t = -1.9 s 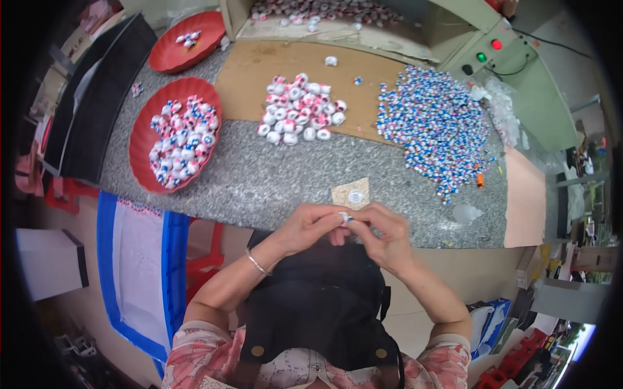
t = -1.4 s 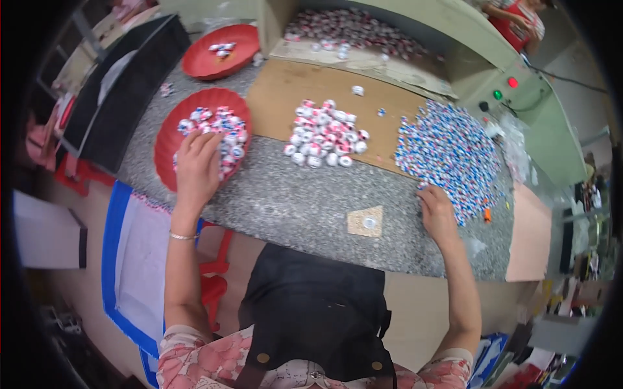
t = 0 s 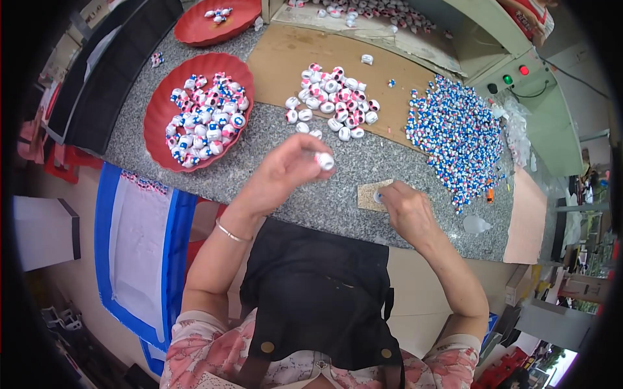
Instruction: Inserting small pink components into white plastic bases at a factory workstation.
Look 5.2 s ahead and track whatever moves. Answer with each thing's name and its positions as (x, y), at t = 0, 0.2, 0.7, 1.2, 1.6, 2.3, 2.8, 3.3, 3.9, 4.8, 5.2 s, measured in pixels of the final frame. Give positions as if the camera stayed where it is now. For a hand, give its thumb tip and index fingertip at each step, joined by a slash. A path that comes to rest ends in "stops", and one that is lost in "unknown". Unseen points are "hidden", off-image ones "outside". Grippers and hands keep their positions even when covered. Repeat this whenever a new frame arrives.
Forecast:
white and pink plastic base: (325, 161) (331, 202) (363, 197) (375, 214) (346, 199) hidden hidden hidden hidden hidden hidden
small blue and pink component: (390, 198) (383, 196) (388, 195) (384, 216) (356, 198) hidden hidden hidden hidden hidden hidden
white and pink plastic base: (315, 134) (315, 134) (315, 134) (315, 134) (315, 134) (316, 138) (316, 147) (335, 192) (370, 208) hidden hidden
small blue and pink component: hidden hidden hidden hidden hidden hidden (408, 197) (397, 201) (379, 207) hidden hidden
left hand: (320, 166)/(324, 148) (325, 206)/(333, 183) (361, 207)/(367, 192) (372, 214)/(384, 209) (343, 205)/(353, 190) (309, 148)/(312, 133) (317, 158)/(322, 142) (337, 205)/(341, 186) (363, 215)/(373, 199) (210, 133)/(210, 113) (305, 142)/(303, 127)
right hand: (387, 199)/(383, 194) (390, 199)/(387, 194) (390, 200)/(387, 194) (386, 219)/(384, 213) (380, 202)/(377, 193) (421, 162)/(420, 156) (413, 200)/(413, 193) (389, 199)/(385, 196) (381, 210)/(378, 202) (409, 139)/(409, 134) (416, 146)/(416, 138)

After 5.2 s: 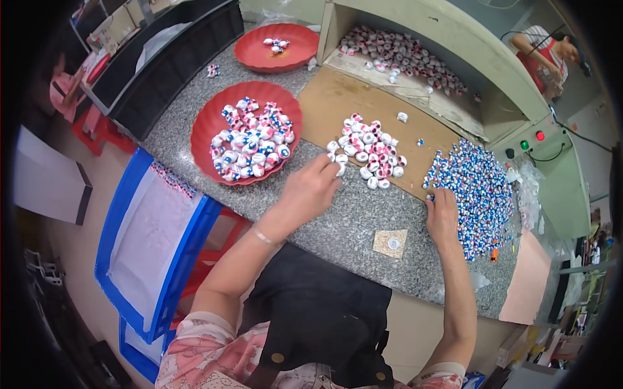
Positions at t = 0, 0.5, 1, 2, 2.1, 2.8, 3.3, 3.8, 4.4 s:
white and pink plastic base: (340, 169) (361, 214) (358, 238) (385, 259) (377, 258) (272, 149) hidden hidden hidden
small blue and pink component: (430, 197) (415, 252) (409, 254) (391, 259) (382, 258) (277, 143) hidden hidden hidden
white and pink plastic base: (330, 157) (330, 157) (330, 157) (330, 157) (330, 157) (330, 157) (343, 196) (354, 234) (362, 244)
left hand: (335, 182)/(337, 168) (356, 216)/(363, 205) (352, 249)/(361, 229) (380, 260)/(393, 257) (373, 259)/(385, 256) (269, 155)/(275, 141) (323, 165)/(327, 150) (352, 240)/(359, 226) (359, 247)/(369, 233)
right hand: (431, 201)/(432, 194) (417, 257)/(417, 250) (398, 245)/(397, 242) (390, 264)/(390, 258) (383, 263)/(382, 256) (440, 229)/(439, 222) (429, 249)/(426, 240) (422, 250)/(423, 241) (401, 245)/(400, 241)

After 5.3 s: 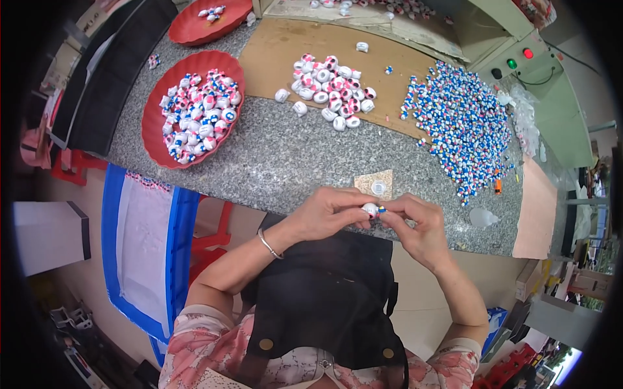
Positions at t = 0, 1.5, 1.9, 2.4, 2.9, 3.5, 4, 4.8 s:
white and pink plastic base: hidden hidden hidden (328, 154) (327, 175) (341, 194) (344, 187) (367, 213)
small blue and pink component: hidden hidden hidden hidden hidden (411, 192) (401, 199) (379, 212)
left hand: (364, 217)/(378, 206) (209, 138)/(207, 134) (342, 142)/(339, 127) (329, 165)/(334, 144) (321, 179)/(330, 164) (336, 202)/(343, 185) (343, 201)/(348, 178) (362, 220)/(376, 205)
right hand: (381, 216)/(378, 210) (437, 191)/(436, 185) (427, 165)/(426, 158) (423, 150)/(416, 143) (419, 194)/(415, 187) (414, 199)/(411, 190) (385, 196)/(381, 191) (379, 217)/(376, 209)

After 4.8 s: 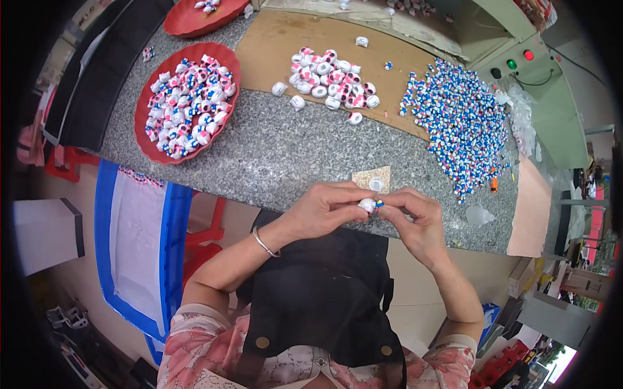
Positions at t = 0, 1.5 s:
white and pink plastic base: (367, 205) (332, 186)
small blue and pink component: (379, 204) (343, 183)
left hand: (361, 212)/(376, 197) (334, 198)/(337, 178)
right hand: (379, 210)/(376, 201) (341, 189)/(341, 177)

